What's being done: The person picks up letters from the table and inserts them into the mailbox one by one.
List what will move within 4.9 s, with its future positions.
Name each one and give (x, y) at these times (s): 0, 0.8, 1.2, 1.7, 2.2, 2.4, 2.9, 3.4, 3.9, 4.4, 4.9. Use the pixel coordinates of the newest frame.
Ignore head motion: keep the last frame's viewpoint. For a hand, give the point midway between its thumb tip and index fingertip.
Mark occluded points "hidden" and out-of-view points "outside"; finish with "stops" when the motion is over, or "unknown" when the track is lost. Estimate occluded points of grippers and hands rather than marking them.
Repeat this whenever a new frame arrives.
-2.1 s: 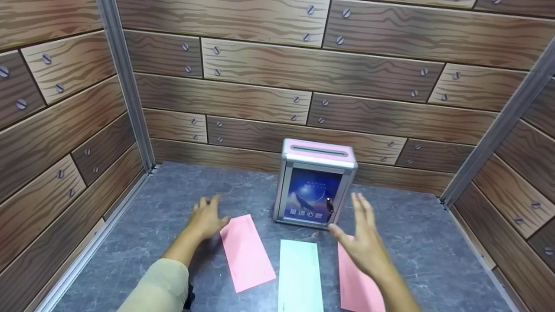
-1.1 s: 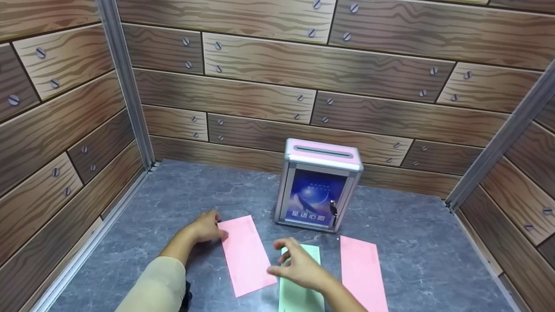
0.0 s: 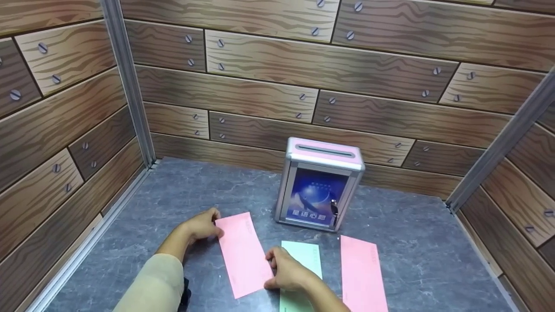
pink envelope: (245, 255) (244, 252) (246, 252) (251, 251) (256, 247) (259, 245) (267, 242) (282, 246) (293, 246) (305, 236) (308, 229)
left hand: (232, 231) (232, 225) (235, 223) (241, 217) (250, 213) (253, 211) (262, 208) (277, 208) (289, 206) (300, 206) (302, 200)
right hand: (274, 273) (275, 271) (276, 269) (278, 275) (276, 269) (276, 266) (285, 253) (307, 220) (322, 213) (335, 209) (341, 205)

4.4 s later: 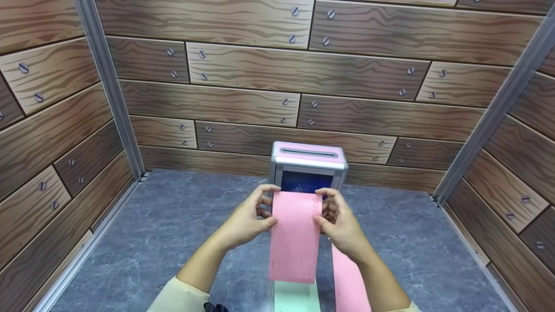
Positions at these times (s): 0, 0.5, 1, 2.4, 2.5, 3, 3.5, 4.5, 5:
pink envelope: (294, 237) (296, 230) (301, 230) (311, 195) (312, 191) (314, 178) (313, 166) (321, 126) (320, 126)
left hand: (287, 208) (289, 202) (292, 200) (301, 170) (301, 168) (305, 157) (306, 144) (308, 114) (307, 116)
right hand: (321, 208) (326, 204) (331, 203) (342, 172) (342, 170) (347, 159) (347, 150) (357, 117) (354, 119)

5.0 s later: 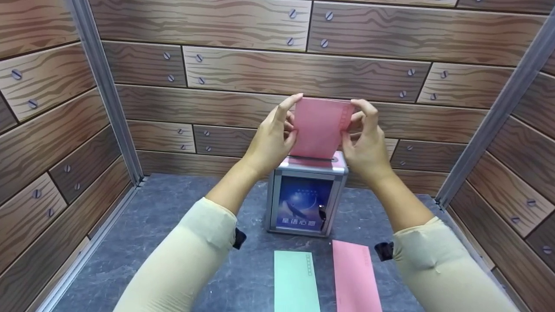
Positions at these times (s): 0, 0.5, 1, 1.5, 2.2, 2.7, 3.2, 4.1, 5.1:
pink envelope: (318, 130) (315, 137) (314, 143) (311, 147) (311, 150) (311, 152) hidden hidden hidden
left hand: (305, 120) (304, 129) (304, 141) (303, 148) (301, 151) (301, 155) (301, 156) (282, 164) (265, 225)
right hand: (354, 122) (347, 132) (343, 143) (338, 151) (337, 154) (337, 156) (335, 159) (358, 181) (337, 248)

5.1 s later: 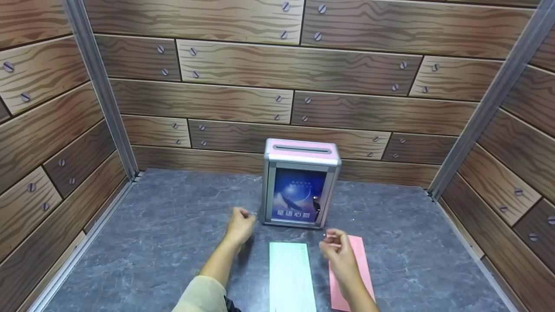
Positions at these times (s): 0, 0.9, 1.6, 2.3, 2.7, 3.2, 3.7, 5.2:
pink envelope: (361, 267) (361, 267) (361, 267) (361, 267) (361, 267) (361, 267) (346, 265) (342, 267)
left hand: (261, 217) (283, 251) (281, 255) (281, 254) (280, 254) (279, 254) (279, 254) (288, 237)
right hand: (331, 239) (315, 280) (315, 282) (316, 281) (316, 276) (314, 270) (316, 267) (317, 240)

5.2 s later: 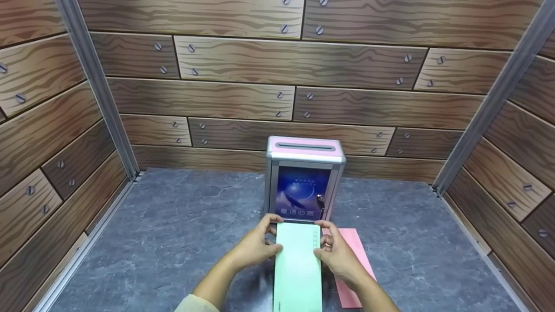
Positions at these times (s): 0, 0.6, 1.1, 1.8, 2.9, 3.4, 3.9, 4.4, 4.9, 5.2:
light green envelope: (297, 268) (298, 262) (300, 247) (304, 221) (309, 176) (317, 149) (321, 123) (318, 121) (311, 128) (309, 131)
left hand: (292, 236) (292, 231) (293, 217) (295, 192) (299, 157) (306, 135) (306, 115) (304, 112) (301, 124) (300, 129)
right hand: (321, 238) (325, 229) (327, 216) (332, 194) (341, 159) (353, 136) (358, 116) (352, 114) (340, 127) (336, 131)

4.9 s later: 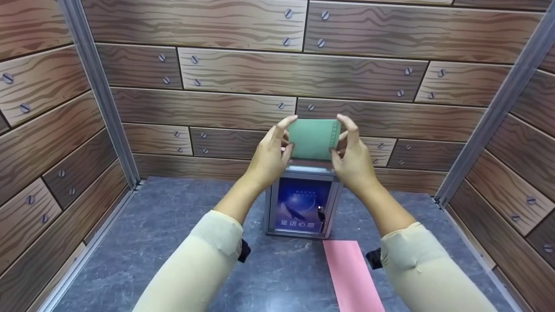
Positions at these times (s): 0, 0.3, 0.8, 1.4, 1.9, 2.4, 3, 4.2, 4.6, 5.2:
light green envelope: (312, 140) (310, 142) (310, 147) (310, 150) (309, 152) hidden hidden hidden hidden hidden
left hand: (302, 136) (301, 140) (302, 149) (301, 150) (300, 154) (297, 155) (292, 155) (287, 231) (314, 258) (342, 299)
right hand: (341, 139) (337, 143) (335, 150) (336, 153) (336, 155) (338, 158) (358, 165) (362, 238) (359, 245) (357, 248)

